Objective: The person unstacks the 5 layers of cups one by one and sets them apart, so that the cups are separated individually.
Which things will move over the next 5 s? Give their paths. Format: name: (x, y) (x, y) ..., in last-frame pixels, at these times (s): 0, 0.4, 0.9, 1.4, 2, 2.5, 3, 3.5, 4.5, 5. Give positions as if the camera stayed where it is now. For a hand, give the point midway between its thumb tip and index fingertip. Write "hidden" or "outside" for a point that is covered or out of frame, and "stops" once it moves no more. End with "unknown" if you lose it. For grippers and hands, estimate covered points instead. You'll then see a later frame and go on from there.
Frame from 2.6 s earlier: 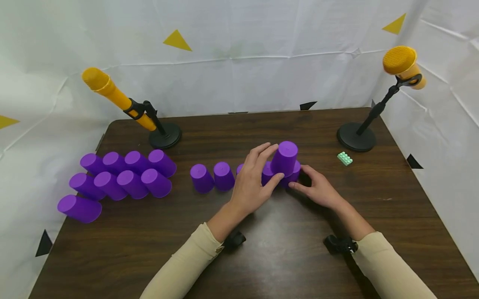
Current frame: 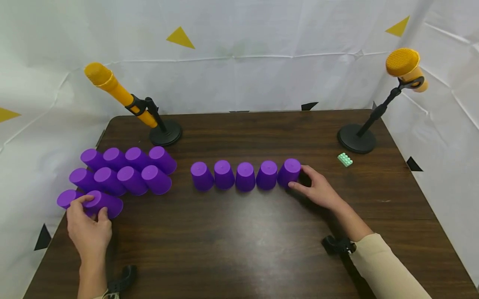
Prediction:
purple plastic cup: (202, 175) (202, 175) (202, 175) (203, 175) (186, 188) (131, 202) (129, 201) (122, 199) stops
left hand: (106, 200) (102, 193) (197, 178) (207, 173) (187, 183) (136, 198) (131, 196) (123, 195) (229, 173) (228, 173)

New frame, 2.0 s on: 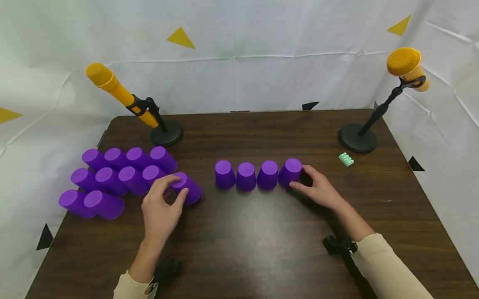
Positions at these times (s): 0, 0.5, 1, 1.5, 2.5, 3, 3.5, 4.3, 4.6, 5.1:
purple plastic cup: (186, 188) (132, 202) (130, 201) (122, 199) stops
purple plastic cup: (225, 174) (225, 174) (225, 174) (225, 174) (226, 173) (226, 174) (193, 190) (151, 200) (152, 201) (147, 201)
left hand: (188, 183) (137, 198) (132, 196) (125, 195) (230, 173) (229, 172) (196, 187) (153, 198) (153, 199) (155, 188)

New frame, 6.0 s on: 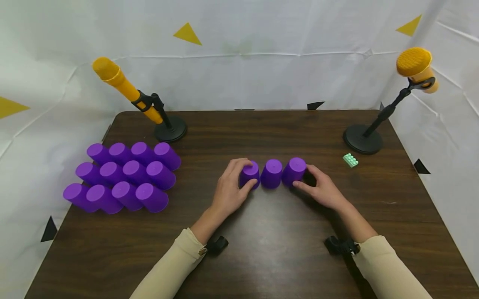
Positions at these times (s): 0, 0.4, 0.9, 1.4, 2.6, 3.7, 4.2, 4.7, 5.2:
purple plastic cup: (251, 174) (243, 177) (190, 173) (185, 174) stops
purple plastic cup: (272, 174) (272, 174) (272, 174) (272, 174) (273, 172) (223, 191) (181, 196) stops
purple plastic cup: (294, 171) (294, 171) (294, 171) (294, 171) (294, 171) (294, 171) (294, 171) (293, 172) (265, 168)
left hand: (256, 171) (247, 174) (195, 170) (189, 170) (279, 169) (226, 187) (186, 195) (181, 195) (182, 195)

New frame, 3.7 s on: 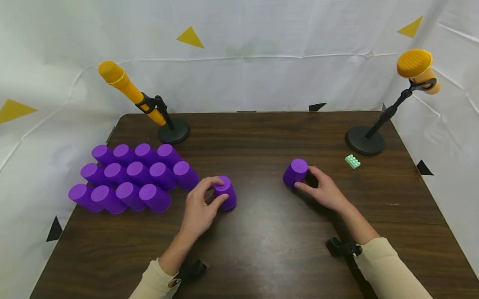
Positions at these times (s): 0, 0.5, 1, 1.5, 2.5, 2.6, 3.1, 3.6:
purple plastic cup: (225, 192) (184, 197) stops
purple plastic cup: (296, 173) (296, 173) (294, 173) (266, 169) (195, 153) (193, 152) stops
left hand: (228, 188) (188, 195) (184, 196) stops
right hand: (297, 175) (297, 175) (296, 175) (270, 172) (202, 154) (200, 154) unknown

